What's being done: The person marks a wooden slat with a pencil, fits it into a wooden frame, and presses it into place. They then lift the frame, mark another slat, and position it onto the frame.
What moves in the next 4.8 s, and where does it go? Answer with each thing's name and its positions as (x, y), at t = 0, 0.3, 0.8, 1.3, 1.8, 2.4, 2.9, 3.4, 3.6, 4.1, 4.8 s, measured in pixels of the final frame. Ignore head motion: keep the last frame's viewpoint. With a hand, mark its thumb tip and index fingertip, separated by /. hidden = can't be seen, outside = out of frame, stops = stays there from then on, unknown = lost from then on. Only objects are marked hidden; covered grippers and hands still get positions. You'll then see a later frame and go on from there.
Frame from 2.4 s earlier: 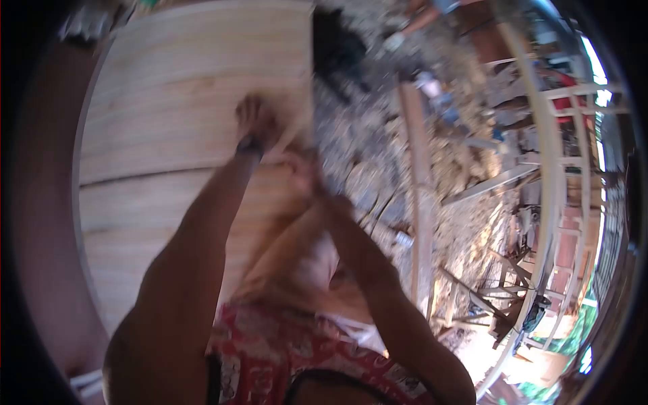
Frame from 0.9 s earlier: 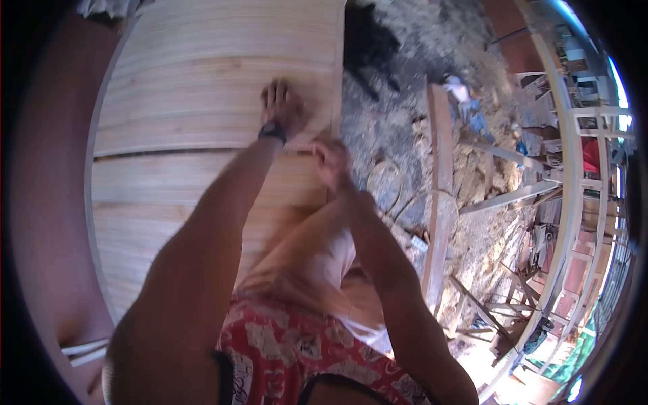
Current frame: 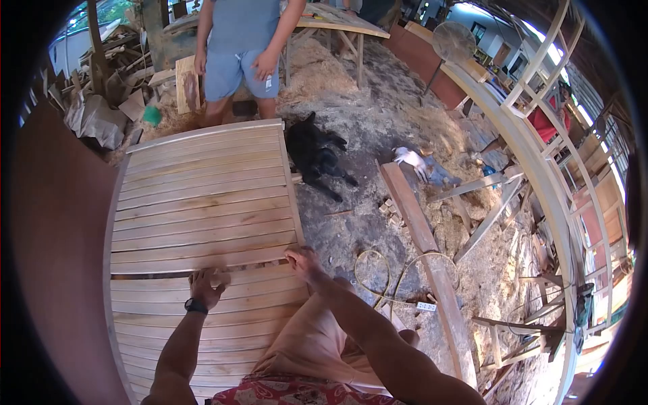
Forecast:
light wooden slat: (202, 280) (201, 278) (200, 279) (191, 280) (207, 276) (209, 276) (209, 275) (211, 273) (215, 271) (223, 262) (223, 260)
left hand: (225, 286)/(215, 270) (224, 286)/(220, 272) (225, 281)/(219, 269) (210, 285)/(211, 270) (207, 283)/(210, 269) (218, 281)/(219, 269) (218, 280)/(217, 272) (222, 281)/(220, 270) (250, 279)/(247, 265) (279, 274)/(276, 259) (279, 273)/(276, 259)

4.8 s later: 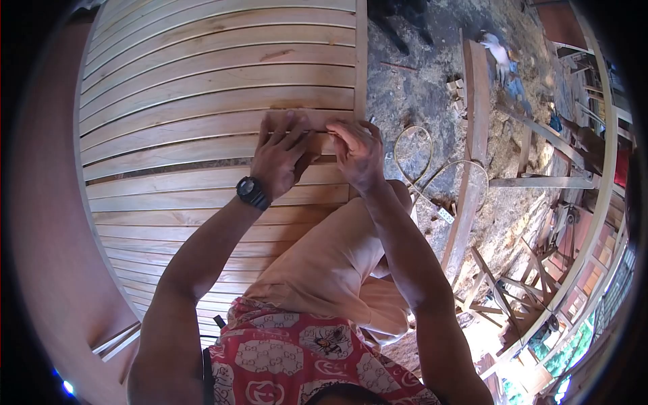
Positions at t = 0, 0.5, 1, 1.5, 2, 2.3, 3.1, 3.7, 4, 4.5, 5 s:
light wooden slat: (215, 149) (212, 145) (198, 136) (195, 129) (198, 125) (197, 126) (205, 122) stops
light wooden slat: (215, 178) (215, 178) (215, 178) (215, 178) (215, 178) (215, 178) (215, 178) (215, 178) (215, 178) (203, 181) (201, 177)
thin dark pencil: (322, 132) (325, 131) hidden hidden hidden hidden (320, 159) (319, 158) hidden hidden hidden
left hand: (311, 155)/(312, 133) (309, 154)/(313, 130) (303, 155)/(313, 130) (306, 154)/(313, 128) (309, 151)/(313, 127) (304, 151)/(312, 127) (311, 150)/(312, 127) (308, 149)/(312, 123) (296, 167)/(300, 140) (207, 184)/(206, 167) (206, 185)/(212, 170)
right hand: (338, 133)/(331, 124) (337, 140)/(332, 125) (335, 132)/(332, 128) (334, 131)/(331, 128) (332, 155)/(330, 153) (332, 161)/(331, 159) (334, 156)/(330, 153) stops

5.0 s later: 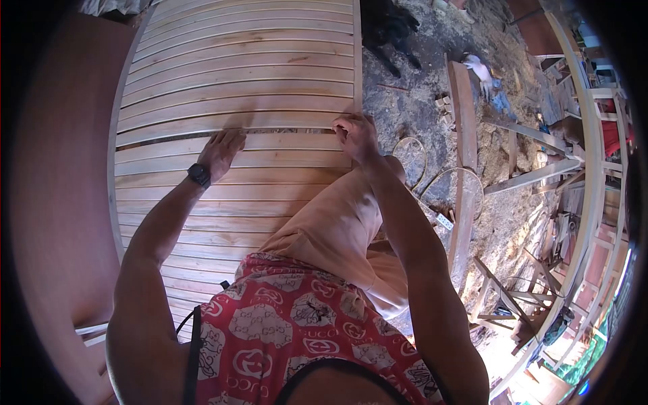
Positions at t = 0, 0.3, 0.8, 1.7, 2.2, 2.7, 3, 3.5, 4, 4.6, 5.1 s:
light wooden slat: (233, 142) (233, 139) (218, 142) (202, 145) (201, 145) (231, 138) (235, 133) (244, 126) (250, 118) (255, 111) (260, 106)
left hand: (235, 150)/(243, 137) (235, 147)/(240, 136) (209, 149)/(214, 132) (212, 150)/(211, 138) (212, 148)/(211, 139) (219, 146)/(223, 133) (295, 146)/(303, 130) (320, 146)/(321, 133) (321, 145)/(321, 134) (319, 146)/(321, 128) (318, 148)/(320, 127)

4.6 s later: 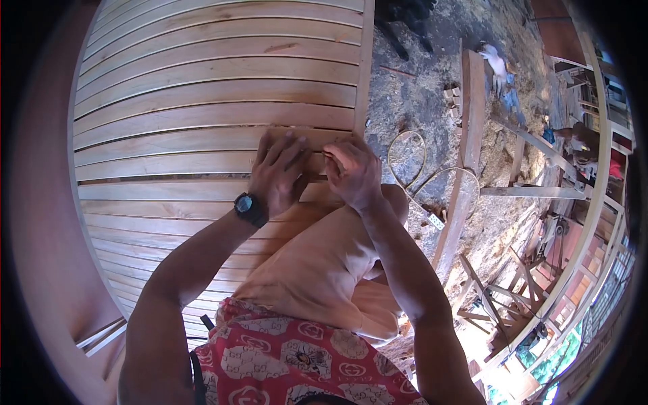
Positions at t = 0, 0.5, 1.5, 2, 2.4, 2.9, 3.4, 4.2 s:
light wooden slat: (208, 163) (208, 167) (185, 165) (185, 150) (178, 149) stops
left hand: (305, 175)/(308, 152) (304, 178)/(308, 150) (307, 174)/(308, 153) (308, 180)/(312, 160) (307, 174)/(310, 160) (310, 177)/(309, 159) (313, 185)/(311, 166) (304, 184)/(306, 175)
right hand: (331, 156)/(328, 150) (330, 156)/(329, 152) (345, 148)/(353, 145) (338, 161)/(339, 155) (324, 174)/(323, 166) (316, 183)/(314, 176) (320, 177)/(316, 174) (317, 177)/(315, 171)

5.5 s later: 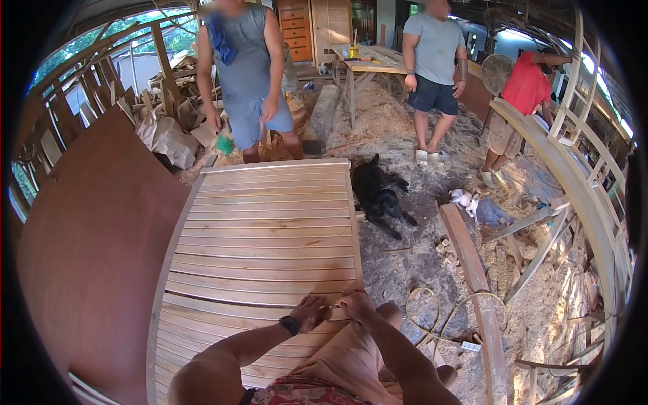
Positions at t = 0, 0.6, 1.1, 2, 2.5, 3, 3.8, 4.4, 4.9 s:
left hand: (324, 319)/(330, 306) (322, 319)/(329, 307) (313, 320)/(318, 310) (241, 317)/(247, 307) (240, 315)/(246, 306) (245, 316)/(249, 305) (325, 318)/(329, 305) stops

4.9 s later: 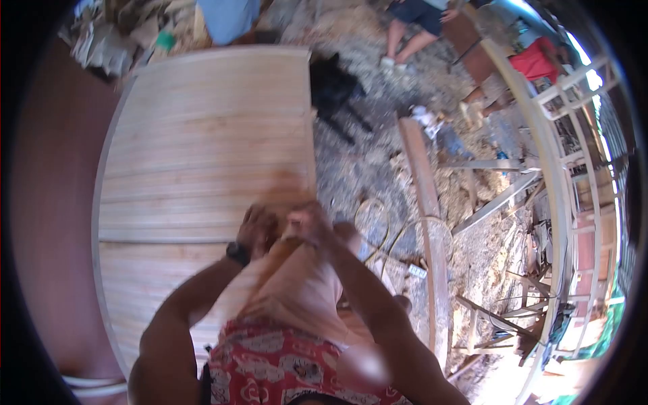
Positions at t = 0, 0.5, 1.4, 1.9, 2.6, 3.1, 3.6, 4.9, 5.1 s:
left hand: (274, 236)/(276, 222) (275, 241)/(279, 228) (269, 241)/(277, 219) (274, 240)/(278, 218) (270, 242)/(281, 222) (279, 242)/(277, 218) (276, 250)/(275, 223) (270, 259)/(279, 237) (267, 256)/(278, 238)
right hand: (291, 223)/(290, 218) (291, 222)/(286, 215) (288, 220)/(289, 219) (290, 220)/(290, 219) (290, 219)/(291, 219) (291, 223)/(292, 221) (288, 240)/(286, 237) (296, 232)/(295, 232) (294, 234)/(294, 235)

